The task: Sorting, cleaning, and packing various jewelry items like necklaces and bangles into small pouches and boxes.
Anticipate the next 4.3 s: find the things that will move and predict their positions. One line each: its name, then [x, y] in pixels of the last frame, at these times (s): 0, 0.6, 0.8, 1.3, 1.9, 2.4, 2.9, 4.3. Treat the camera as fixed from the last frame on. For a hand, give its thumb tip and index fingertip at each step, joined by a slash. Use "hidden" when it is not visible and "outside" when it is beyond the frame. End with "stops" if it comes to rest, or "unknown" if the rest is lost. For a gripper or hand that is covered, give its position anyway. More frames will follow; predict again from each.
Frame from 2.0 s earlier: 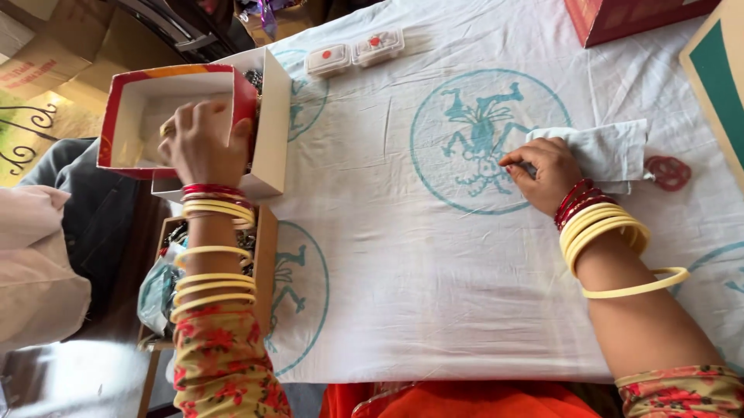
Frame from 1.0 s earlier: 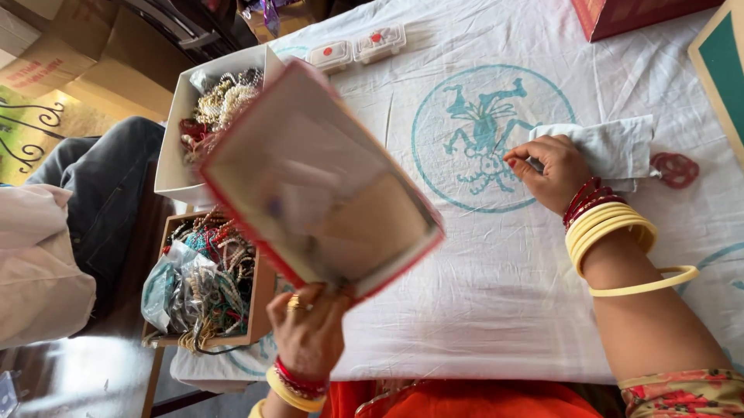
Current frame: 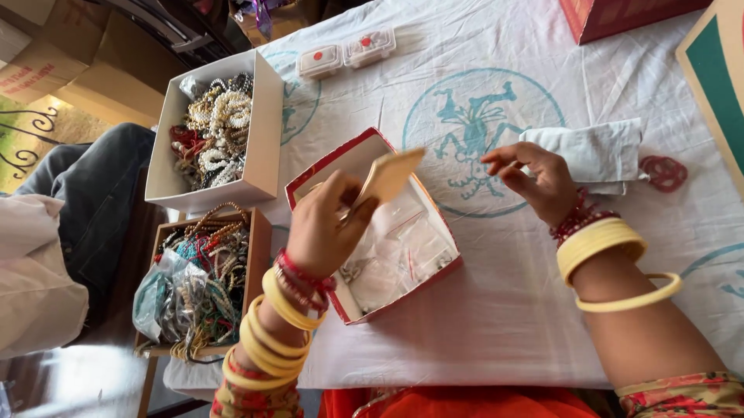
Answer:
red and yellow cardboard box: [378, 230] [367, 225] [324, 229] [124, 208] [170, 166] stops
beige drawstring pouch: [391, 176] [524, 141] [529, 139] [542, 136] [532, 137] [522, 147] [462, 202] [445, 187]
left hand: [374, 202]/[357, 198] [389, 317]/[386, 307] [297, 332]/[301, 325] [133, 261]/[133, 269] [216, 251]/[144, 208] [208, 326]/[225, 303] [425, 179]/[424, 163] [427, 214]/[421, 191]
right hand: [491, 172]/[485, 161] [547, 143]/[544, 139] [546, 141]/[543, 134] [555, 137]/[553, 128] [551, 137]/[549, 130] [540, 148]/[538, 142] [486, 195]/[478, 174] [448, 217]/[443, 193]

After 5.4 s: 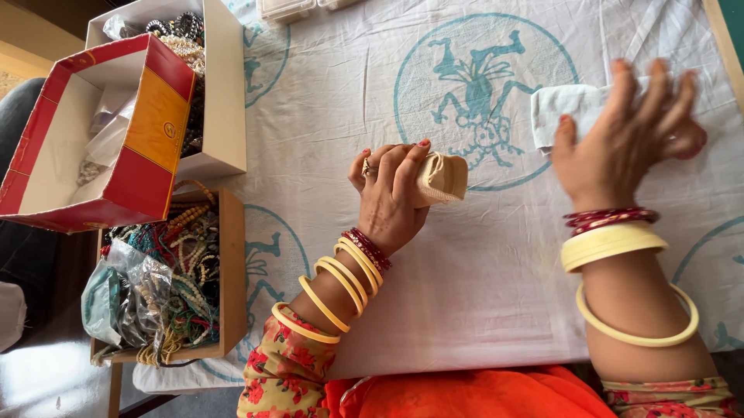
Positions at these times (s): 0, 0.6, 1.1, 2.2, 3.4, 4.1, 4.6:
beige drawstring pouch: [439, 178] [433, 171] [435, 173] [440, 176] [412, 172] [426, 174] [433, 174]
red bead jewelry in a clear packet: [688, 142] [688, 142] [596, 106] hidden hidden hidden hidden
left hand: [429, 188]/[424, 142] [420, 186]/[416, 138] [445, 201]/[413, 135] [450, 201]/[425, 139] [379, 133]/[383, 136] [323, 126]/[341, 138] [423, 160]/[402, 139]
right hand: [575, 123]/[601, 87] [600, 107]/[617, 81] [580, 109]/[596, 95] [435, 195]/[436, 175] [461, 146]/[466, 146] [527, 130]/[526, 140] [519, 133]/[514, 136]

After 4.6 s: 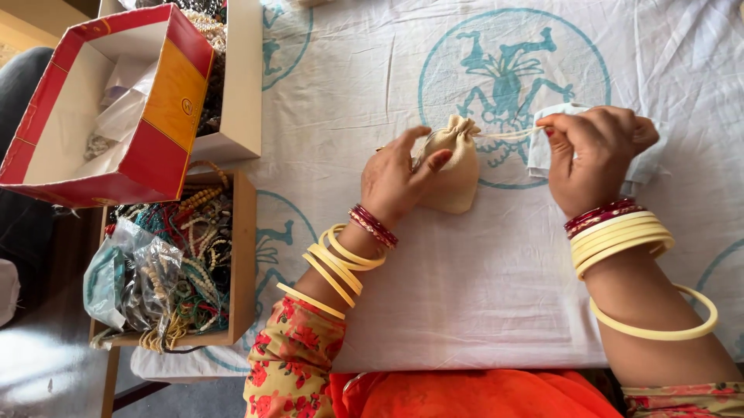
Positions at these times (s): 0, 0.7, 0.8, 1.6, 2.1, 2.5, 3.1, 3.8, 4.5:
beige drawstring pouch: [453, 168] [478, 170] [477, 171] [478, 172] [475, 186] [481, 171] [477, 160] [471, 178] [462, 171]
left hand: [444, 152]/[423, 131] [463, 177]/[452, 153] [463, 180]/[460, 149] [456, 173]/[458, 156] [446, 184]/[456, 167] [464, 178]/[457, 151] [460, 180]/[450, 141] [463, 187]/[472, 164] [464, 189]/[442, 136]
right hand: [547, 130]/[541, 133] [489, 175]/[496, 155] [490, 177]/[496, 153] [483, 181]/[485, 152] [492, 180]/[482, 170] [509, 171]/[488, 167] [491, 169]/[490, 133] [479, 184]/[471, 159] [482, 176]/[480, 150]

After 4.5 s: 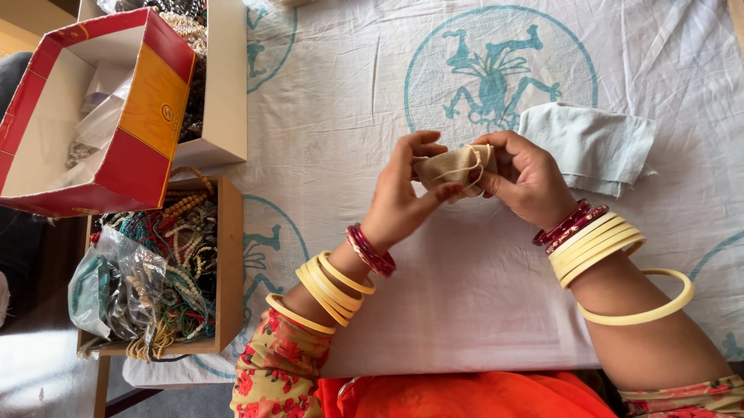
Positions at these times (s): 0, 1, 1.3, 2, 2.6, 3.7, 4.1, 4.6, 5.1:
beige drawstring pouch: [456, 170] [456, 183] [460, 189] [459, 177] [461, 164] [463, 167] [609, 89] [582, 103] [567, 105]
left hand: [458, 189]/[435, 134] [458, 189]/[452, 159] [462, 197]/[456, 163] [462, 186]/[458, 157] [448, 181]/[445, 156] [460, 184]/[444, 154] [440, 156]/[429, 156] [429, 145]/[420, 146] [427, 150]/[420, 151]
right hand: [476, 175]/[474, 148] [467, 171]/[472, 168] [472, 176]/[472, 171] [459, 196]/[461, 176] [475, 182]/[475, 135] [479, 176]/[476, 144] [619, 92]/[643, 77] [604, 87]/[637, 56] [577, 116]/[577, 75]

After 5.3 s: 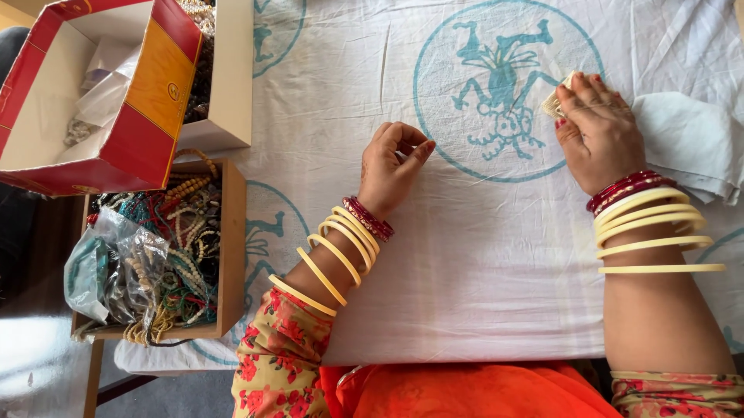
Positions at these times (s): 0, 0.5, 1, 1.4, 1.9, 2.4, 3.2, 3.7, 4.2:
beige drawstring pouch: [567, 100] [572, 104] [566, 109] [576, 108] [601, 107] stops
white bead necklace: hidden hidden hidden hidden hidden hidden [152, 241] [326, 162] [518, 186]
left hand: [432, 144]/[424, 145] [431, 144]/[423, 145] [430, 146]/[422, 147] [426, 147]/[417, 147] [390, 209]/[373, 205] [194, 260]/[145, 249] [92, 212]/[92, 219] [318, 163]/[295, 138] [516, 130]/[521, 110]
right hand: [559, 120]/[561, 87] [584, 135]/[611, 54] [571, 128]/[578, 73] [570, 125]/[590, 80] [492, 178]/[465, 153] [496, 172]/[479, 159] [505, 165]/[489, 153] [507, 167]/[490, 153] [506, 215]/[490, 150]

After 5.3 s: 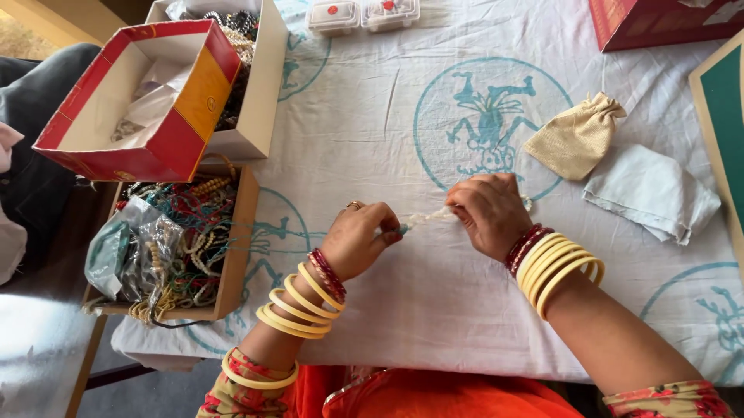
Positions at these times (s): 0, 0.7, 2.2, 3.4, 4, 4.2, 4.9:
white bead necklace: [448, 214] [482, 194] [550, 192] [485, 167] [490, 168] [492, 164] [494, 197]
turquoise thread cord: [372, 232] [396, 200] [451, 209] [389, 179] [278, 152] [90, 150] [188, 206]
left hand: [399, 235]/[392, 228] [364, 181]/[365, 182] [470, 210]/[458, 186] [406, 179]/[384, 145] [261, 143]/[258, 137] [76, 150]/[47, 149] [465, 224]/[460, 198]
right hand: [449, 208]/[451, 200] [520, 166]/[519, 165] [476, 194]/[472, 185] [499, 187]/[507, 162] [508, 185]/[511, 175] [506, 181]/[508, 166] [514, 173]/[507, 165]

